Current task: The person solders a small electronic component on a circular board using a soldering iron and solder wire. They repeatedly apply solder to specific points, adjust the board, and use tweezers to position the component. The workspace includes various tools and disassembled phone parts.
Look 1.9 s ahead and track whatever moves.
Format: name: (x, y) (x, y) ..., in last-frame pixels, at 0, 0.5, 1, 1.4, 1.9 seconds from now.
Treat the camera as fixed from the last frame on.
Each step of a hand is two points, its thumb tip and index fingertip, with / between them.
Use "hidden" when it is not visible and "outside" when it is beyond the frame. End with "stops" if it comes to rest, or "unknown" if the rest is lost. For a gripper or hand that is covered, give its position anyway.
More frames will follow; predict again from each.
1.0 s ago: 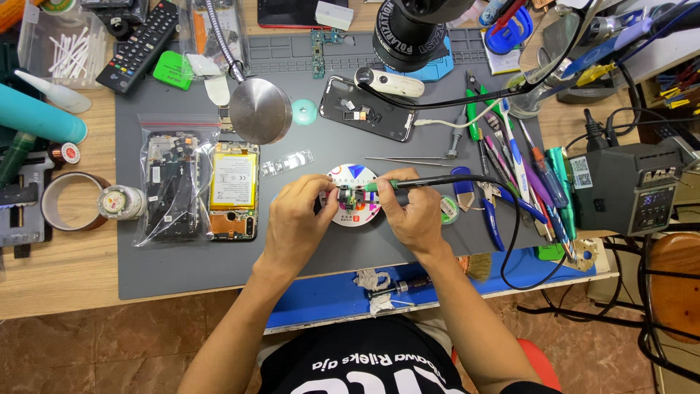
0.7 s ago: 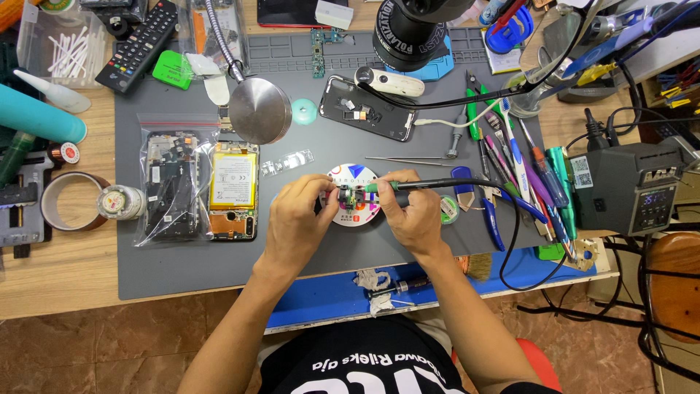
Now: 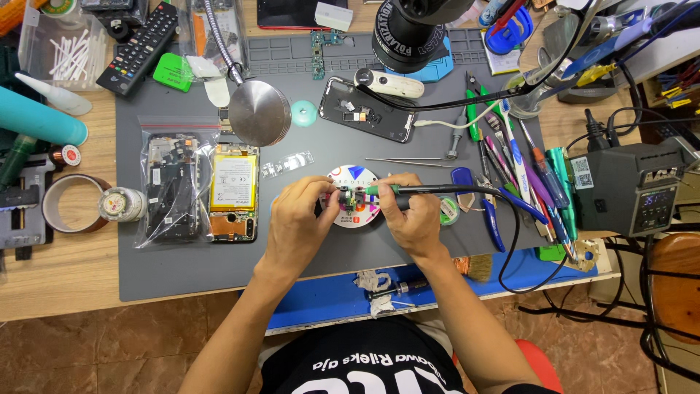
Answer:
green-handled soldering iron: (402, 189) (402, 190) (403, 190) (420, 197) (497, 203)
left hand: (334, 193)/(333, 195) (335, 193)/(333, 193) (336, 193)/(335, 194) (326, 180)/(328, 178) (387, 168)/(384, 156)
right hand: (383, 185)/(383, 187) (383, 185)/(382, 189) (383, 186)/(382, 188) (398, 185)/(393, 183) (494, 201)/(491, 188)

